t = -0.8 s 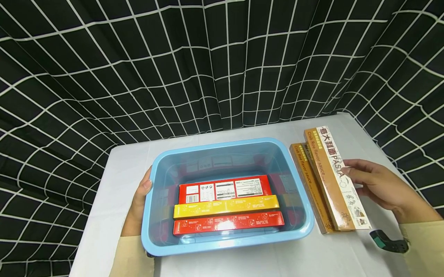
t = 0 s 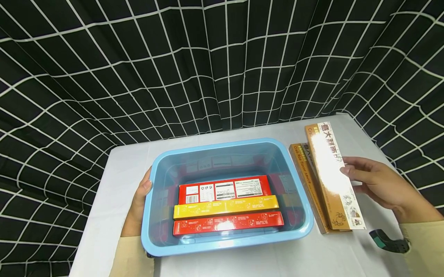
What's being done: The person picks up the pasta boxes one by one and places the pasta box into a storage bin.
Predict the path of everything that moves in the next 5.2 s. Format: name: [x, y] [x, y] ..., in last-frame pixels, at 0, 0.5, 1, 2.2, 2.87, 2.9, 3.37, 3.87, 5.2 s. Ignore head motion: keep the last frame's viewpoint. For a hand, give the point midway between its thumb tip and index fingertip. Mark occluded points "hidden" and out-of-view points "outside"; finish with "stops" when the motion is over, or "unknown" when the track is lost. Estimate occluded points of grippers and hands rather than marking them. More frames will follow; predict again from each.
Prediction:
brown and white pasta box: [334, 175] [333, 174] [333, 171] [330, 165] [326, 164] [327, 164] [326, 161] [322, 155] [308, 145]
right hand: [345, 167] [345, 165] [344, 163] [342, 157] [339, 155] [339, 155] [339, 153] [337, 147] [323, 137]

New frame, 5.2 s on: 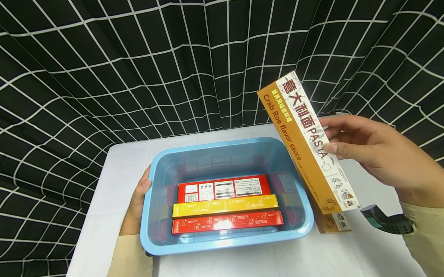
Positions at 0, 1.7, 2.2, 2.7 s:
brown and white pasta box: [309, 145] [264, 141] [244, 146] [228, 154]
right hand: [324, 136] [286, 133] [264, 138] [244, 146]

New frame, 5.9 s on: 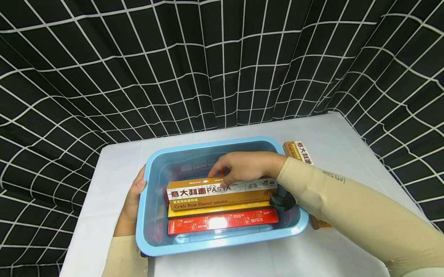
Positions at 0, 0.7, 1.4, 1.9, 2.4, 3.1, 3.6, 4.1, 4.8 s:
brown and white pasta box: [221, 193] [222, 189] [219, 186] stops
right hand: [219, 184] [216, 178] [215, 177] [214, 169] [216, 156] [220, 144] [226, 136] [228, 136] [255, 126]

